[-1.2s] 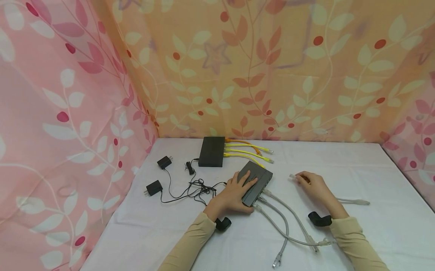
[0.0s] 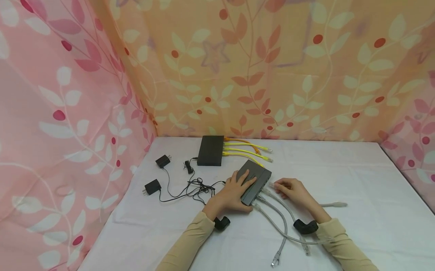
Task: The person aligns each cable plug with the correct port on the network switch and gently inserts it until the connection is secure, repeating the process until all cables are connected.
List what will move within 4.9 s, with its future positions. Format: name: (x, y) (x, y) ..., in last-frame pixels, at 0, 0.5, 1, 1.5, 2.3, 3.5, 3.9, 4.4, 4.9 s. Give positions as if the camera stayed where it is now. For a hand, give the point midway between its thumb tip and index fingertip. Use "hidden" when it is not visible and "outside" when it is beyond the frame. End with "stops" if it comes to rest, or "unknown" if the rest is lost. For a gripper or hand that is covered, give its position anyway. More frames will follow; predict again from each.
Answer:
gray ethernet cable: (326, 205) (321, 207) (319, 207) (318, 205) (321, 205) (288, 192) (291, 191) (295, 185) (309, 181)
right hand: (274, 187) (271, 186) (270, 185) (270, 185) (271, 186) (289, 197) stops

